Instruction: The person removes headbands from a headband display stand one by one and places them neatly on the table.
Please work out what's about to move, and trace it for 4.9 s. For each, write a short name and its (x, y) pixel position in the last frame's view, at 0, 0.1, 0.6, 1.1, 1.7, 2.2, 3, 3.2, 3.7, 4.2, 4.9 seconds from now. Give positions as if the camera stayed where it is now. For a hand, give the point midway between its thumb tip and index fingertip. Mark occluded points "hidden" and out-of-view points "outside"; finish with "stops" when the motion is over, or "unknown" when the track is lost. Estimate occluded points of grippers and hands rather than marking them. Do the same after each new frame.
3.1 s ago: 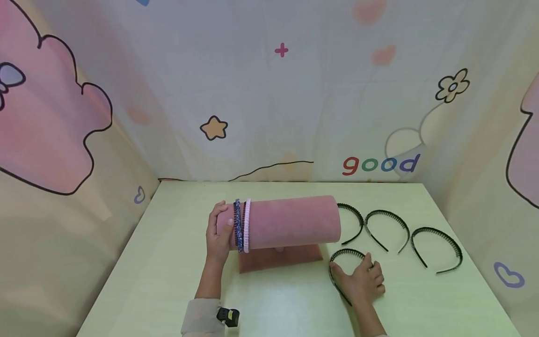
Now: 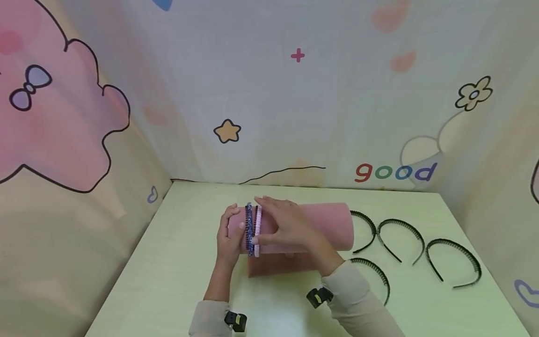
light pink toothed headband: (258, 230) (258, 230) (258, 229) (260, 229) (268, 230) (270, 229) (282, 228) (286, 228) hidden hidden (310, 227)
right hand: (259, 214) (259, 216) (259, 221) (260, 222) (267, 223) (270, 222) (281, 222) (285, 222) unknown

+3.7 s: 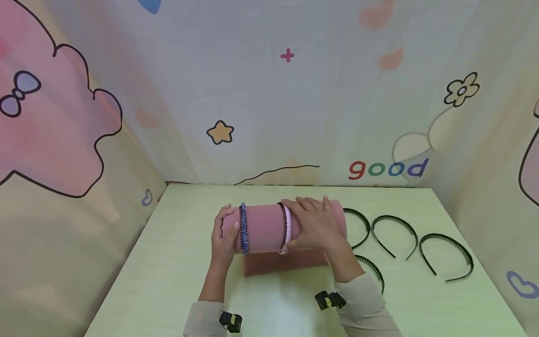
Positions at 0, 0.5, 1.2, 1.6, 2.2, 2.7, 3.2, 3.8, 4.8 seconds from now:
light pink toothed headband: hidden hidden (304, 226) (308, 226) (310, 226) (320, 226) (331, 225) (335, 226) (341, 226)

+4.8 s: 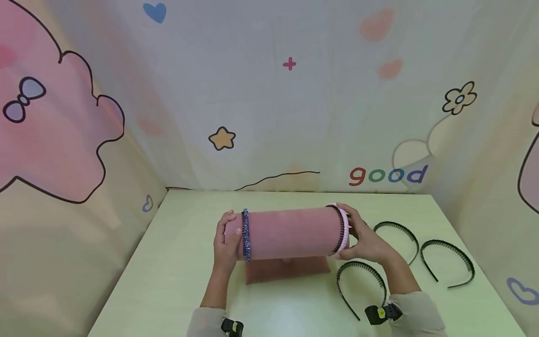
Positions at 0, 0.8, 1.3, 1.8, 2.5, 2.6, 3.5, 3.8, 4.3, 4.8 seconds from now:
light pink toothed headband: (344, 231) (350, 230) (356, 234) (365, 242) (367, 254) (369, 256) (390, 270) (397, 274) (406, 277) (409, 278)
right hand: (336, 225) (340, 224) (346, 226) (356, 234) (366, 243) (369, 245) (386, 257) (389, 262) (400, 263) (402, 264)

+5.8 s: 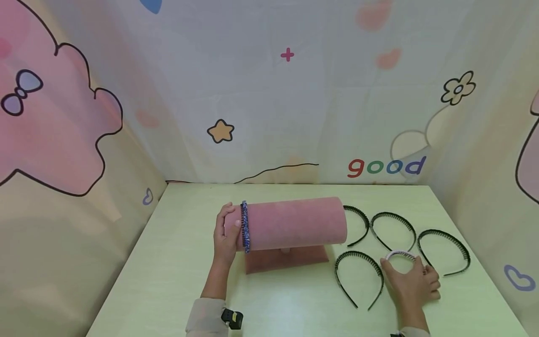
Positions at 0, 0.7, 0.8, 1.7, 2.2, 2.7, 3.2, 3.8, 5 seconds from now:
right hand: (397, 252) (391, 249) (391, 249) (384, 232) (365, 218) (331, 211) (309, 208) (275, 211) (246, 217)

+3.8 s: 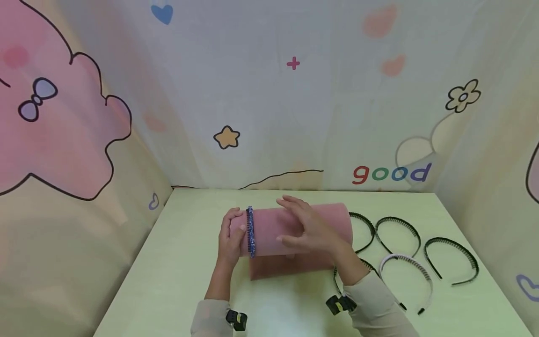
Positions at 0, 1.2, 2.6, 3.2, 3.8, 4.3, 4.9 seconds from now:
blue beaded headband: (251, 232) (250, 231) (269, 230) (281, 229) (287, 229) (296, 228) (308, 228)
right hand: (281, 216) (252, 222) (268, 221) (279, 221) (285, 220) (293, 219) (304, 217)

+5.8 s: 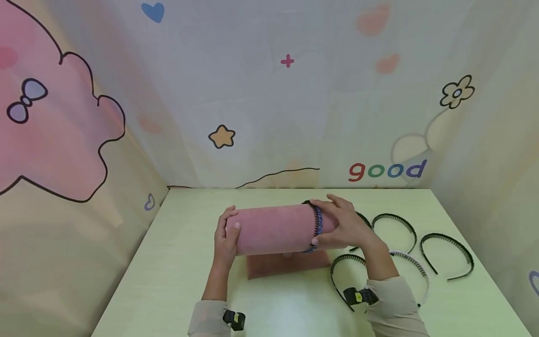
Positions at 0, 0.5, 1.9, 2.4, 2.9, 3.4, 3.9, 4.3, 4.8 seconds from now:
blue beaded headband: (318, 227) (326, 226) (340, 225) (339, 225) (348, 224) (356, 227) (363, 233) (369, 239) (375, 246)
right hand: (313, 217) (322, 216) (333, 219) (334, 220) (341, 218) (347, 219) (357, 228) (364, 232) (372, 236)

